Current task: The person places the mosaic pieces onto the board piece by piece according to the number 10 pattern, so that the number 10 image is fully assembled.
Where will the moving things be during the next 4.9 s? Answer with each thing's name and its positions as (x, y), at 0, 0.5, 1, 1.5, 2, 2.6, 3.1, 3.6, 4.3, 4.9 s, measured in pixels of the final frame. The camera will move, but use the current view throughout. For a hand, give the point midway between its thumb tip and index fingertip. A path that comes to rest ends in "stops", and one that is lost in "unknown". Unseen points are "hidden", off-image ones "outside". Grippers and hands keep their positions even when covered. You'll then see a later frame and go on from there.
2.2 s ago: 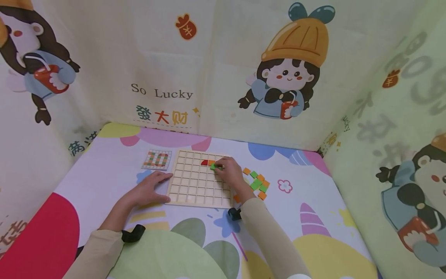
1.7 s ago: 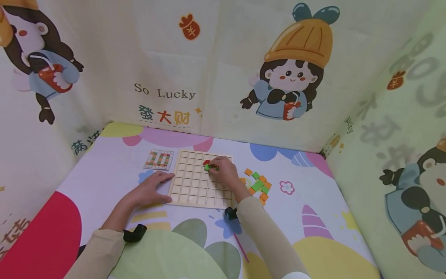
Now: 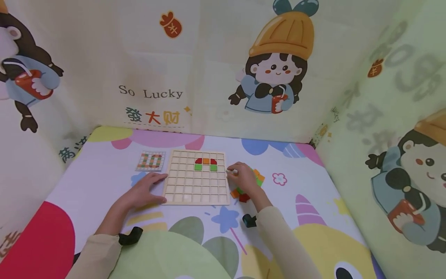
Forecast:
orange square tile: (235, 176) (235, 176) (235, 177) (232, 177) (222, 176) (213, 175) stops
right hand: (226, 173) (238, 180) (235, 178) (234, 181) (222, 178) (212, 176) (213, 176) (222, 179) (233, 192) (233, 196)

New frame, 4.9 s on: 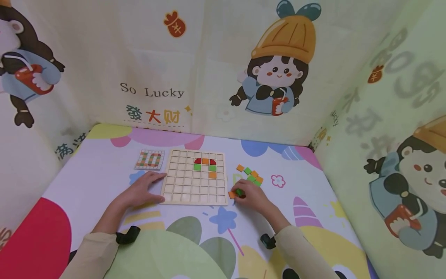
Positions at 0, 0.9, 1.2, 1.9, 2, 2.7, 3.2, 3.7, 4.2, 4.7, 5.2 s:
orange square tile: (232, 195) (230, 187) (226, 184) (217, 178) (216, 178) (210, 176) (203, 175) (198, 175) stops
right hand: (232, 197) (230, 189) (225, 187) (217, 180) (216, 180) (210, 178) (203, 177) (198, 178) (196, 177) (199, 176) (212, 178)

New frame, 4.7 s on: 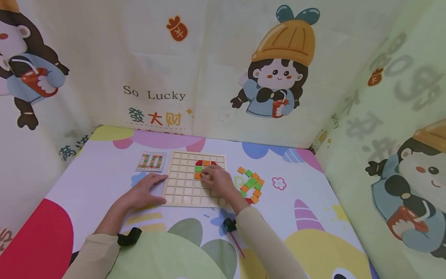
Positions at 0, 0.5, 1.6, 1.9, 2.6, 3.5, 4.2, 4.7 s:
green square tile: (250, 183) (250, 183) (250, 183) (250, 185) (246, 184) (217, 184) (212, 184) (213, 184)
right hand: (200, 177) (213, 179) (245, 186) (246, 188) (245, 186) (217, 186) (213, 187) (222, 186)

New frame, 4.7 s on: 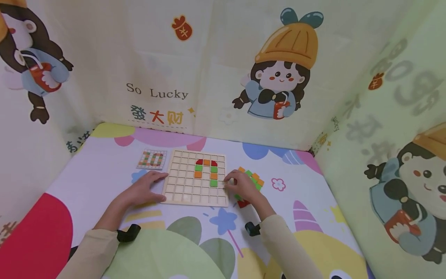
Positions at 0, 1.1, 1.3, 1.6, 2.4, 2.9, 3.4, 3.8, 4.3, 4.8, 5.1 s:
green square tile: (238, 197) (238, 197) (238, 197) (239, 194) (237, 194) (231, 190) (221, 186) (211, 185) (202, 183) (198, 182) (197, 182)
right hand: (223, 186) (237, 198) (237, 197) (238, 197) (236, 197) (230, 192) (219, 190) (210, 187) (200, 185) (196, 184) (195, 184)

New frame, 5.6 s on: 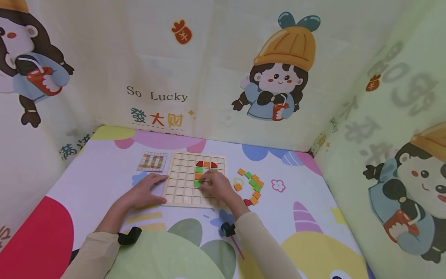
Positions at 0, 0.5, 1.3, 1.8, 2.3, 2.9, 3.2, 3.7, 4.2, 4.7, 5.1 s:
red quarter-circle tile: (247, 202) (247, 202) (247, 202) (247, 202) (250, 204) (250, 202) (245, 199) (232, 196) (227, 198) (229, 198) (232, 197)
right hand: (197, 186) (213, 189) (234, 193) (239, 204) (244, 207) (245, 206) (240, 202) (227, 200) (226, 194) (225, 201) (230, 200)

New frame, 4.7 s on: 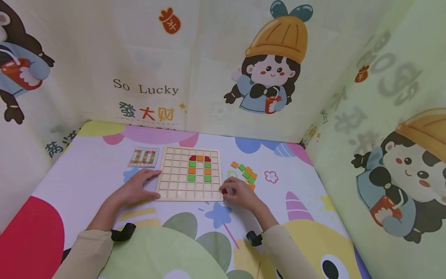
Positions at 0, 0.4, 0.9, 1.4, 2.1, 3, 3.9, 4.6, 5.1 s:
red quarter-circle tile: (224, 191) (226, 191) (226, 192) (226, 192) (219, 189) (207, 187) stops
right hand: (220, 195) (225, 193) (224, 196) (223, 196) (216, 192) (204, 189) (220, 190) (235, 201) (235, 202)

